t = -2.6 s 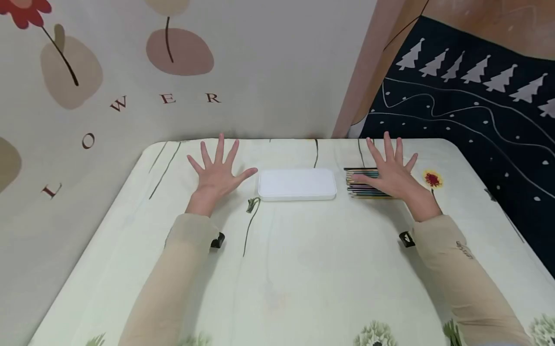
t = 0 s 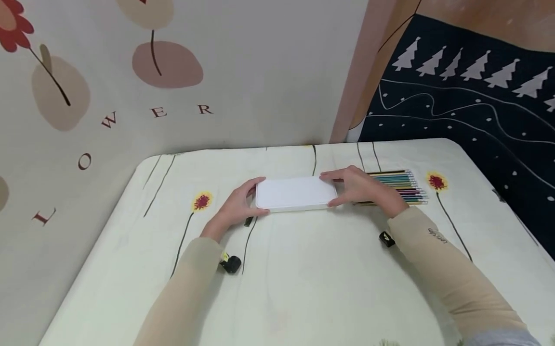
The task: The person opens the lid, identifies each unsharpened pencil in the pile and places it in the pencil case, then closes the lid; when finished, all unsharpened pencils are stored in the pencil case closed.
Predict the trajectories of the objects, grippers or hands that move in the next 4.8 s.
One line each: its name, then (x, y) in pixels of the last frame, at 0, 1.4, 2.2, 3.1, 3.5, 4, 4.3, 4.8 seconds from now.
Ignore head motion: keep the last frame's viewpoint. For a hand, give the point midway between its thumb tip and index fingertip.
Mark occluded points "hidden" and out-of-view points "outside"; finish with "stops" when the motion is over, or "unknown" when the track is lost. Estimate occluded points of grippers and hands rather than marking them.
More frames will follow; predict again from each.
right hand: (317, 192) (316, 192) (321, 169) (320, 141) (318, 141) (334, 138) (351, 137) (376, 140)

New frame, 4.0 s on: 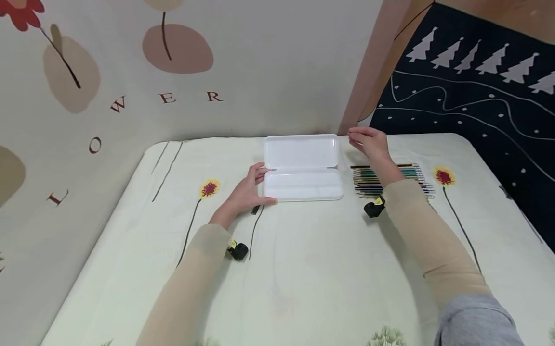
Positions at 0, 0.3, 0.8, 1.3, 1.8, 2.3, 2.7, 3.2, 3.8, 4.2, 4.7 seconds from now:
black unsharpened pencil: (380, 165) (380, 165) (380, 165) (380, 165) (380, 165) (384, 166) (384, 165) (384, 161) (384, 157) (381, 154) (375, 154)
right hand: (343, 130) (360, 130) (386, 133) (403, 139) (413, 153) (408, 162) (407, 163) (409, 156) (413, 149) (413, 147) (408, 146)

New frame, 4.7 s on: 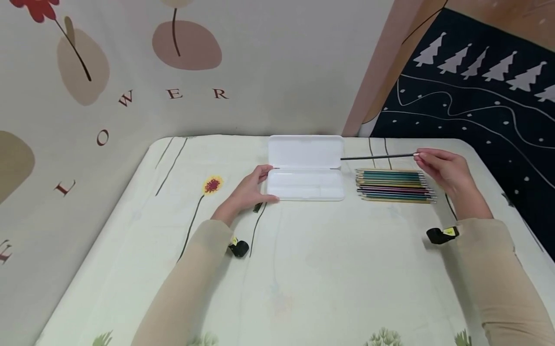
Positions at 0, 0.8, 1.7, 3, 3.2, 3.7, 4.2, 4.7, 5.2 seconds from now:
black unsharpened pencil: (379, 157) (349, 166) (317, 177) (305, 181) stops
right hand: (413, 150) (379, 156) (344, 168) (348, 168) (353, 168) (362, 166) (377, 164) (394, 163) (419, 165)

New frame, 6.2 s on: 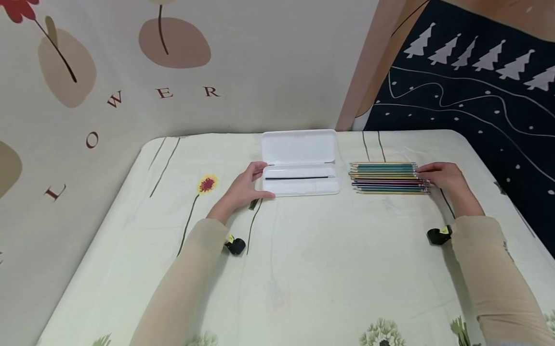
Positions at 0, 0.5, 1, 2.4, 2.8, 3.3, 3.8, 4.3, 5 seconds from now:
gold unsharpened pencil: (384, 173) (384, 172) (381, 172) (372, 161) (358, 165) (339, 167) (321, 169) (308, 172) (301, 174)
right hand: (413, 172) (413, 172) (411, 171) (403, 154) (385, 153) (365, 153) (349, 157) (336, 162) (328, 165)

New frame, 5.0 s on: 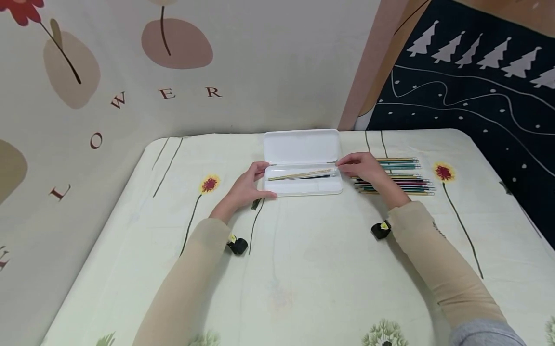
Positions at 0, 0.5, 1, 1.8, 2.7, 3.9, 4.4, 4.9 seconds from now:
right hand: (331, 165) (332, 165) (336, 162) (354, 160) (408, 166) (418, 177) stops

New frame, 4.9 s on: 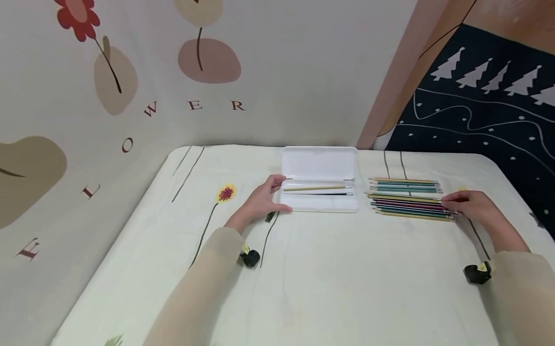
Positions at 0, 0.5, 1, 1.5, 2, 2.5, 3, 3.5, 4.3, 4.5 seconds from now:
gold unsharpened pencil: (404, 197) (406, 194) (409, 189) (398, 186) (373, 185) (358, 181) (331, 184) (319, 187) stops
right hand: (440, 202) (442, 196) (447, 186) (434, 180) (404, 174) (387, 170) (361, 176) (347, 178) (361, 178) (367, 178)

